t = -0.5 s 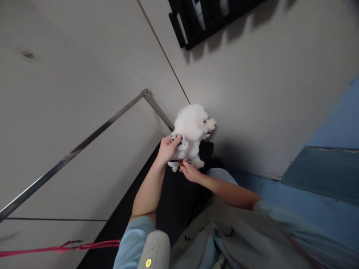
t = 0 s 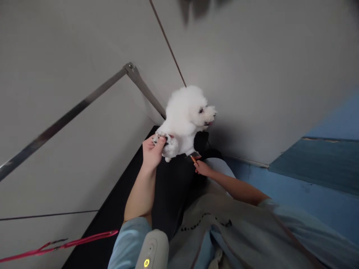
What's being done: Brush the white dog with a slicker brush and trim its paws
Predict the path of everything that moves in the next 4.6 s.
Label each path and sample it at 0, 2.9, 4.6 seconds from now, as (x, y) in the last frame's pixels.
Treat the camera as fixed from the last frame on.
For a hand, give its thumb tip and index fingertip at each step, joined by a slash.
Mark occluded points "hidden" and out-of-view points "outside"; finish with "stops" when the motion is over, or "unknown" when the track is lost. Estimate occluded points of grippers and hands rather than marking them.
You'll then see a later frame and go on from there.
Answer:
slicker brush with orange handle: (195, 158) (160, 197) (160, 197)
fluffy white dog: (184, 122) (167, 150) hidden
right hand: (191, 162)/(191, 165) (177, 144)/(177, 143) unknown

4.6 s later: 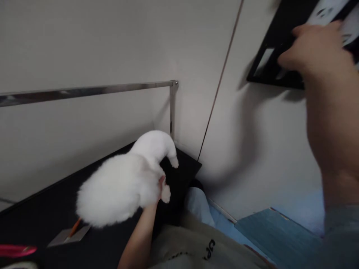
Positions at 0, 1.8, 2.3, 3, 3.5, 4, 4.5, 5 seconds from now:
white and black cordless pet trimmer: hidden (172, 181) (165, 185) (164, 186) (163, 184) (157, 183) (163, 180) (160, 186)
fluffy white dog: hidden hidden (109, 186) (102, 189) (108, 183) (111, 178) (116, 174) (117, 174)

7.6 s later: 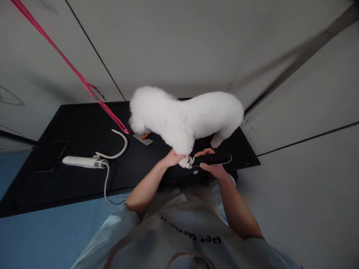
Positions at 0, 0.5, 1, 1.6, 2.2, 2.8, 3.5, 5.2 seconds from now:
white and black cordless pet trimmer: (212, 159) (207, 155) (212, 165) (209, 163) (206, 160) (227, 143) (224, 178) (231, 183)
fluffy white dog: (184, 120) (184, 120) (184, 119) (183, 119) (180, 119) (174, 119) hidden (172, 116)
left hand: (189, 155)/(187, 156) (188, 158)/(188, 157) (188, 157)/(187, 153) (189, 158)/(187, 157) (187, 157)/(186, 156) (176, 142)/(175, 138) unknown
right hand: (199, 163)/(203, 155) (198, 163)/(199, 154) (198, 163)/(204, 159) (197, 168)/(200, 160) (195, 165)/(197, 158) (225, 138)/(224, 138) (217, 172)/(216, 173) (222, 177)/(227, 176)

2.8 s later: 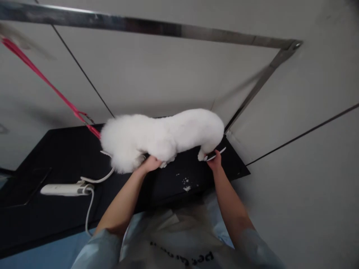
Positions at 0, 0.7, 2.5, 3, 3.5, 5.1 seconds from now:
white and black cordless pet trimmer: (216, 155) (216, 192) (221, 197) (216, 204) (226, 187) hidden
fluffy white dog: (163, 137) hidden (161, 134) (162, 134) (167, 134) (171, 130)
right hand: (213, 150)/(212, 151) (208, 186)/(208, 187) (212, 191)/(217, 189) (203, 206)/(216, 194) (214, 184)/(220, 180) unknown

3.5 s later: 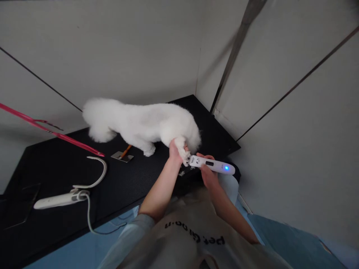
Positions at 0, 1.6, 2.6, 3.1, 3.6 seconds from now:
white and black cordless pet trimmer: (213, 165) hidden (204, 160) stops
left hand: (184, 136)/(187, 144) (177, 135)/(179, 137) (174, 135)/(176, 135) (175, 137)/(176, 142) (174, 140)/(175, 145)

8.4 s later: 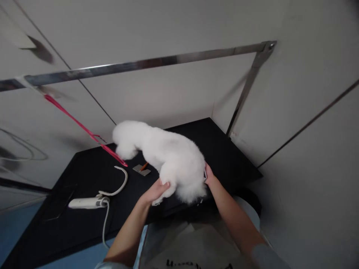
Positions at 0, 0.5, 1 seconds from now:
white and black cordless pet trimmer: (205, 175) (196, 176) (217, 188)
left hand: (170, 180)/(172, 178) (192, 192)/(192, 191) (192, 178)/(196, 182)
right hand: (201, 160)/(197, 164) (192, 171)/(190, 178) (215, 184)/(212, 185)

